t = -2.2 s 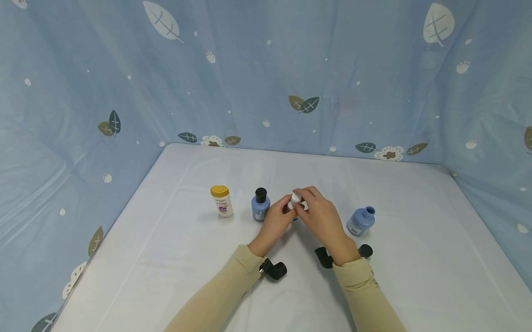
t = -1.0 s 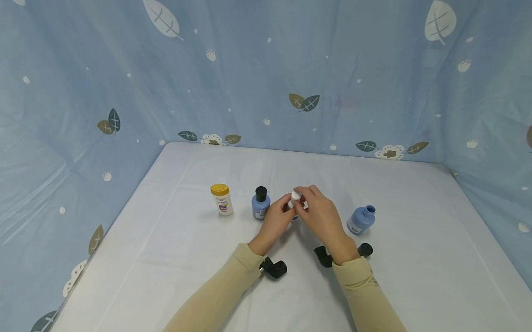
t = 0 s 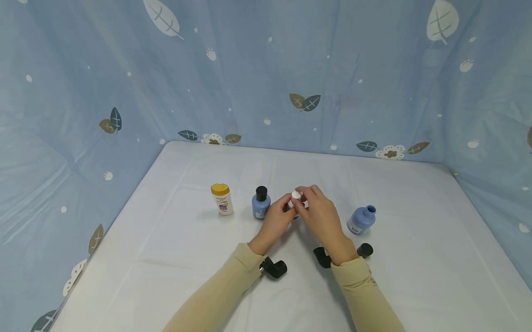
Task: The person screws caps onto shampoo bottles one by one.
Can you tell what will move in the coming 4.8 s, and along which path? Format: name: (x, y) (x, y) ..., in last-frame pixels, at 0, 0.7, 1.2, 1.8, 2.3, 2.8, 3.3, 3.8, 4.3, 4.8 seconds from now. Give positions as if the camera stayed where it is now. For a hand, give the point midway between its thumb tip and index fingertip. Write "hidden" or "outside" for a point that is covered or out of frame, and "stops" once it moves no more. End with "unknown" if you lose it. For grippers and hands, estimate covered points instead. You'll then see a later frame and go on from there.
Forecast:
left hand: (299, 202) (300, 202) (299, 202) (298, 199) (299, 188) (304, 187) (326, 190) (344, 203) (338, 207) (340, 212)
right hand: (294, 197) (294, 196) (295, 197) (294, 197) (302, 187) (320, 190) (330, 224) (332, 242) (324, 251) (325, 247)

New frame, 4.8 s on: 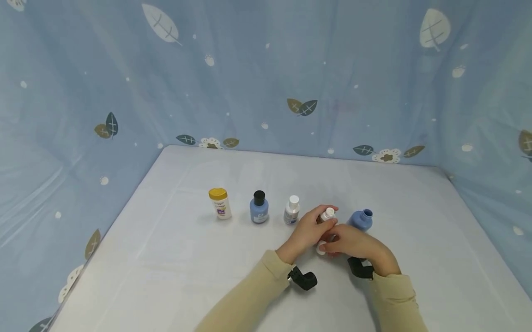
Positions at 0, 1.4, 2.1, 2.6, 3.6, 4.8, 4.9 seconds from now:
small white bottle cap: (322, 248) (328, 239) (334, 208) (332, 202) stops
right hand: (322, 250) (327, 241) (332, 205) (330, 200) (325, 206) stops

